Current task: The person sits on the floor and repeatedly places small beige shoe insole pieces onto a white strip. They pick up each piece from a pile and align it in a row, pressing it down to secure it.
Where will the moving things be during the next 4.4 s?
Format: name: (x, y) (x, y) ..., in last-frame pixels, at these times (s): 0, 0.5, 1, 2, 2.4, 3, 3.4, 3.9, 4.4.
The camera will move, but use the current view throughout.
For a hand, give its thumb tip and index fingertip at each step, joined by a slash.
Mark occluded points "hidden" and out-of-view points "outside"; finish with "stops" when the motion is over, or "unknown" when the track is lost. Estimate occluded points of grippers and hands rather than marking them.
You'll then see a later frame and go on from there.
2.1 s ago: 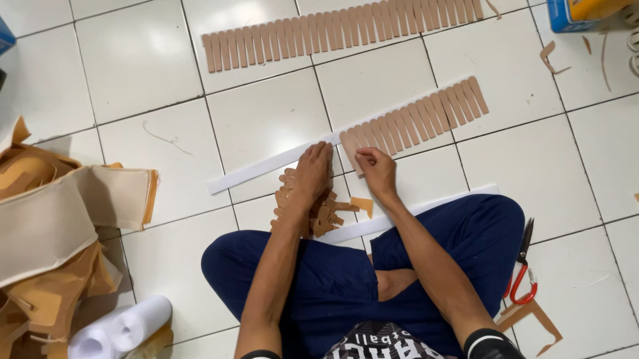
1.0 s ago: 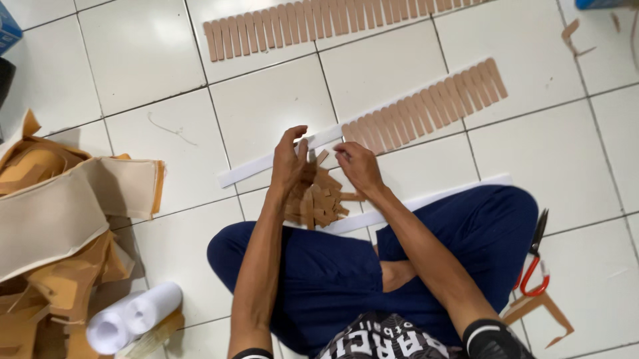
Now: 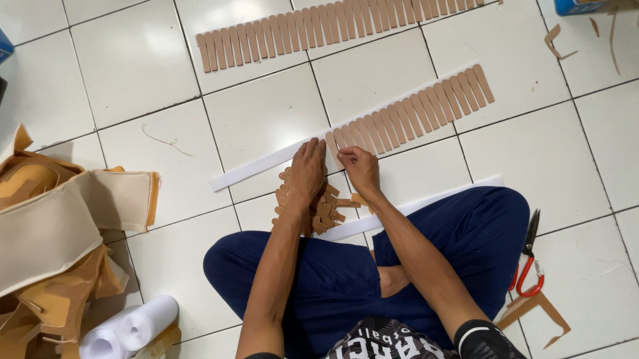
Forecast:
long white backing strip: (343, 128) (343, 128) (352, 131) (348, 132) (348, 132) (353, 130) stops
small beige insole piece: (333, 149) (330, 156) (328, 168) stops
small beige insole piece: hidden hidden (311, 199) (320, 162) (321, 161) (327, 167) stops
small beige insole piece: hidden hidden hidden hidden hidden hidden (308, 177) (342, 153) (332, 155)
left hand: (319, 159)/(321, 141) (322, 164)/(324, 140) (291, 156)/(288, 141) (318, 166)/(318, 148) (320, 167)/(318, 146) (305, 154)/(303, 129) (295, 160)/(293, 151) (318, 166)/(322, 150) (317, 167)/(320, 149)
right hand: (340, 156)/(341, 154) (339, 157)/(341, 155) (320, 182)/(327, 176) (335, 158)/(337, 156) (335, 156)/(337, 155) (334, 157)/(343, 159) (314, 179)/(318, 176) (346, 160)/(350, 154) (337, 162)/(338, 159)

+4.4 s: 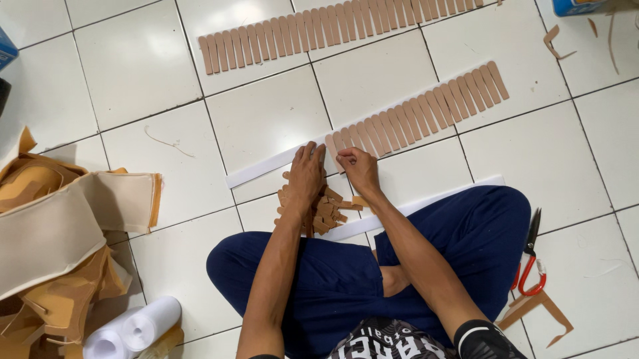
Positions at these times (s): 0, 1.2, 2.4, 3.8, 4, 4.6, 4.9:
long white backing strip: (358, 125) (358, 125) (376, 121) (376, 119) (380, 118) (384, 114) (384, 114)
small beige insole piece: (333, 152) (353, 160) stops
small beige insole piece: hidden hidden (310, 193) (330, 155) (345, 158) stops
small beige insole piece: hidden hidden hidden hidden hidden (351, 178) (348, 159)
left hand: (319, 164)/(321, 146) (318, 163)/(320, 148) (292, 160)/(289, 149) (319, 168)/(327, 145) (315, 162)/(319, 140) (307, 164)/(306, 147) (330, 162)/(328, 150)
right hand: (339, 158)/(340, 155) (352, 156)/(357, 148) (319, 182)/(323, 176) (337, 155)/(339, 154) (334, 162)/(339, 161) (345, 171)/(349, 170) (353, 152)/(357, 145)

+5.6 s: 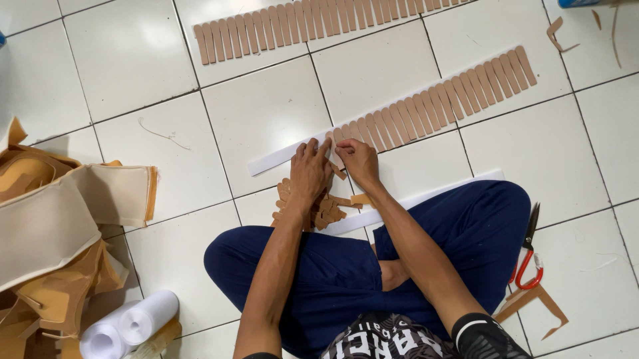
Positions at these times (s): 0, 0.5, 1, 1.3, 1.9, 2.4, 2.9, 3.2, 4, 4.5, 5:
long white backing strip: (383, 110) (380, 109) (388, 107) (388, 107) (392, 107) (393, 103) (393, 103) (393, 103) (393, 103) (397, 100) (403, 99)
small beige insole piece: (333, 148) (350, 157) stops
small beige insole piece: (336, 170) (326, 160) (344, 152) (330, 153) (345, 154) stops
small beige insole piece: hidden hidden hidden hidden hidden (311, 172) (330, 164) (341, 152) (331, 149) (342, 147) (342, 147)
small beige insole piece: hidden hidden hidden hidden hidden hidden hidden hidden hidden (329, 175) (340, 150)
left hand: (327, 163)/(328, 140) (307, 166)/(299, 167) (319, 159)/(321, 145) (317, 160)/(318, 146) (308, 151)/(308, 130) (296, 162)/(296, 154) (322, 166)/(317, 149) (319, 169)/(319, 166) (315, 163)/(325, 136) (306, 164)/(310, 142) (318, 165)/(323, 144)
right hand: (337, 149)/(339, 146) (332, 164)/(335, 160) (348, 152)/(349, 148) (336, 156)/(337, 152) (330, 161)/(335, 160) (321, 171)/(325, 169) (335, 163)/(335, 158) (345, 155)/(346, 151) (335, 152)/(337, 150) (332, 184)/(340, 181) (342, 153)/(344, 151)

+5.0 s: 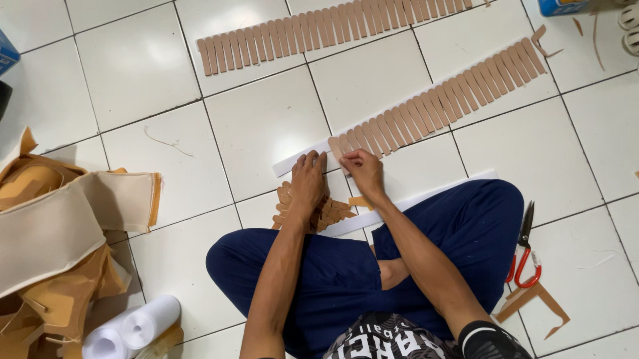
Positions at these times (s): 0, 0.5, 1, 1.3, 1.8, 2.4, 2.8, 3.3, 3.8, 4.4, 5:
small beige insole piece: hidden hidden hidden (303, 205) (339, 165) (331, 158) (326, 157) (331, 157) stops
small beige insole piece: hidden hidden hidden hidden hidden hidden hidden hidden (318, 184) (339, 189) (332, 161)
small beige insole piece: hidden hidden hidden hidden hidden hidden hidden hidden hidden (347, 198) (323, 208)
left hand: (319, 173)/(323, 153) (318, 176)/(322, 153) (316, 158)/(316, 144) (293, 188)/(294, 177) (313, 168)/(314, 153) (316, 172)/(318, 153) (316, 170)/(318, 156) (313, 162)/(319, 150) (303, 193)/(297, 173) (335, 182)/(330, 179) (318, 177)/(315, 160)
right hand: (342, 160)/(343, 159) (337, 164)/(339, 162) (335, 171)/(342, 171) (304, 205)/(313, 193) (341, 171)/(347, 170) (332, 162)/(335, 157) (332, 161)/(334, 159) (330, 159)/(337, 160) (321, 180)/(327, 184) (344, 176)/(341, 179) (345, 161)/(346, 154)

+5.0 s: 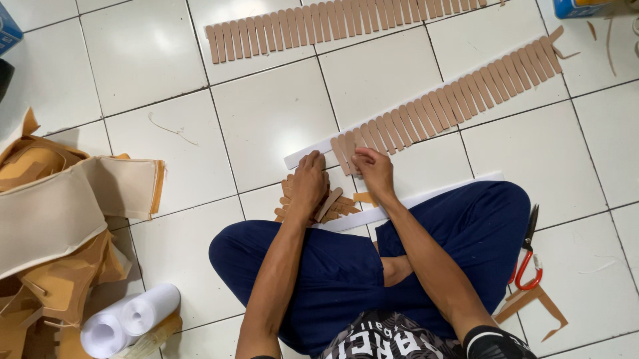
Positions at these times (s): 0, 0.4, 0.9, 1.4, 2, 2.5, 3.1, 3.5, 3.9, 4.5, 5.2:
long white backing strip: (414, 103) (414, 103) (414, 103) (414, 103) (414, 103) (414, 103) (428, 94) stops
small beige insole piece: (329, 203) (329, 203) (329, 203) (339, 188) (345, 158) (333, 158) stops
small beige insole piece: hidden hidden hidden hidden hidden hidden (309, 177) (323, 167) (359, 152) (328, 158) (332, 159)
left hand: (325, 173)/(322, 155) (322, 174)/(320, 158) (322, 175)/(326, 151) (338, 178)/(334, 175) (325, 169)/(323, 158) (321, 171)/(322, 156) (294, 157)/(294, 142) (292, 164)/(294, 154) (311, 163)/(314, 152) (315, 166)/(316, 152) (291, 158)/(288, 148)
right hand: (353, 158)/(354, 151) (336, 163)/(339, 161) (334, 161)/(337, 159) (349, 181)/(352, 180) (350, 162)/(351, 158) (338, 162)/(339, 158) (329, 167)/(333, 164) (326, 177)/(322, 172) (353, 160)/(356, 149) (332, 159)/(334, 155) (316, 176)/(318, 172)

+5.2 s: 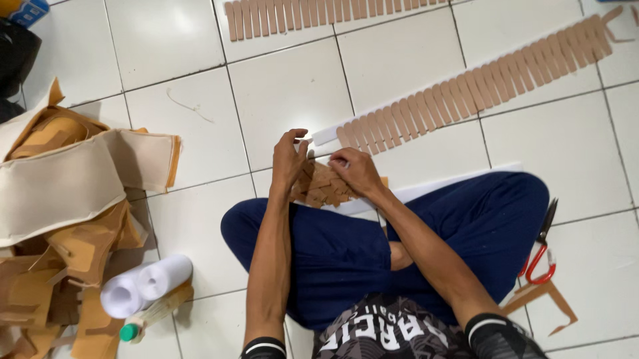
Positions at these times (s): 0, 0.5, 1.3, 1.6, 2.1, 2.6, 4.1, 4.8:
small beige insole piece: (333, 166) (340, 149) (339, 149) (339, 149) (343, 147) (343, 147) (343, 147) hidden
small beige insole piece: hidden hidden hidden hidden hidden (347, 195) (335, 151) (339, 161)
left hand: (305, 141)/(303, 132) (297, 144)/(298, 137) (325, 156)/(327, 142) (326, 156)/(331, 139) (315, 165)/(315, 157) (335, 174)/(330, 177) (323, 160)/(326, 138) (301, 146)/(299, 140)
right hand: (329, 161)/(331, 157) (349, 157)/(349, 152) (344, 151)/(345, 148) (344, 149)/(345, 147) (325, 196)/(326, 178) (347, 187)/(349, 180) (339, 154)/(341, 152) (305, 103)/(322, 69)

